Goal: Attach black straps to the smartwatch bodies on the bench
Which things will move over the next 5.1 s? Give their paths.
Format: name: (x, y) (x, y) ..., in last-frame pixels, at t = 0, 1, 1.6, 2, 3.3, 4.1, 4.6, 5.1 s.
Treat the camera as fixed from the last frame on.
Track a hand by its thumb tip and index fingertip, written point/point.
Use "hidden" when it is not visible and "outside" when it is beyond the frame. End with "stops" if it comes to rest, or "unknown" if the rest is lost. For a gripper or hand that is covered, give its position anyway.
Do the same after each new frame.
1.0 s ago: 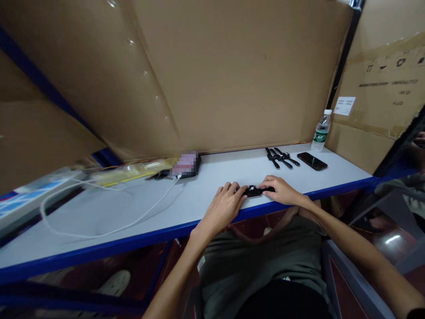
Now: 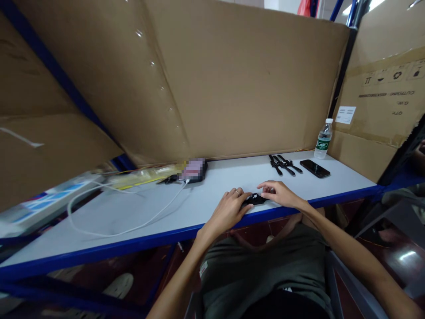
black smartwatch with straps: (256, 199) (255, 195) (255, 197) (254, 197) (300, 166) (254, 193) stops
left hand: (251, 204)/(252, 195) (250, 201)/(249, 197) (249, 202)/(248, 200) (248, 202)/(248, 197) (247, 198)/(247, 193) (238, 200)/(248, 191) (238, 200)/(249, 194) (249, 200)/(248, 199)
right hand: (261, 195)/(256, 191) (263, 194)/(262, 194) (266, 198)/(259, 197) (265, 198)/(259, 197) (295, 168)/(300, 167) (265, 199)/(271, 197) (267, 190)/(267, 192) (252, 189)/(260, 193)

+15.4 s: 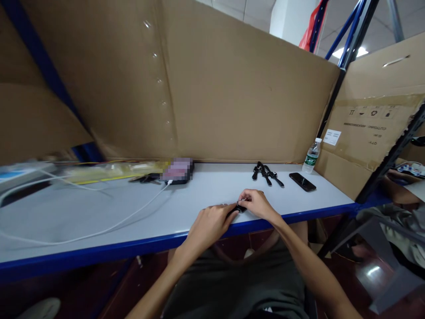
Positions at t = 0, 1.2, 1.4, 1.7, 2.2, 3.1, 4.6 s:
black smartwatch with straps: (240, 207) (243, 202) (243, 204) (243, 204) (241, 205) (217, 174) (217, 173)
black smartwatch with straps: (274, 175) (274, 175) (274, 175) (274, 175) (273, 176) (276, 175) (243, 199)
left hand: (234, 212)/(235, 208) (235, 211)/(235, 207) (235, 211)/(235, 207) (234, 211)/(235, 208) (231, 212)/(232, 208) (214, 178)/(209, 178) (228, 202)/(234, 200)
right hand: (238, 204)/(238, 204) (240, 183)/(246, 188) unknown

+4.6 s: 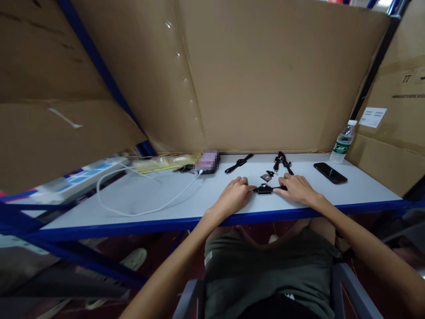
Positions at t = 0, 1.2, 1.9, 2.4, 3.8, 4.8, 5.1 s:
left hand: (250, 191)/(256, 189) (255, 198)/(256, 195) (256, 196)/(257, 191) (256, 197)/(258, 191) (253, 198)/(254, 192) (255, 196)/(255, 191) (255, 196)/(256, 193)
right hand: (274, 187)/(280, 185) (264, 187)/(266, 185) (270, 190)/(262, 189) (271, 190)/(263, 189) (259, 186)/(259, 187) (262, 187)/(260, 183) (263, 186)/(263, 184)

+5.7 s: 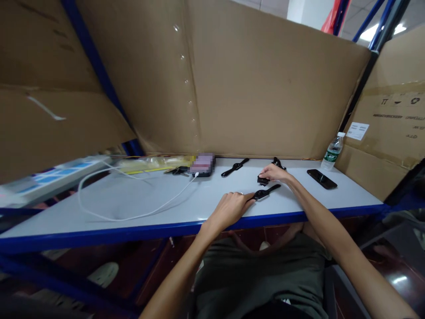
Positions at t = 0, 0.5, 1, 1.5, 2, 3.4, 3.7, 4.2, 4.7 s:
black smartwatch with straps: (261, 194) (257, 193) (247, 167) stops
black smartwatch with straps: (281, 166) (281, 166) (283, 169) (299, 176) (256, 196) (252, 201) (252, 201) (253, 198) (254, 198)
left hand: (253, 200)/(253, 197) (248, 199)/(248, 196) (243, 172)/(237, 174) (243, 173)/(239, 175) (240, 191)/(241, 194) (247, 204)/(239, 205) stops
right hand: (258, 179)/(261, 180) (286, 165)/(283, 166) (283, 176)/(285, 174) (300, 182)/(302, 184) (264, 201)/(268, 200) (259, 194)/(251, 199) (258, 194)/(250, 198) (260, 192)/(251, 197) (261, 192)/(252, 197)

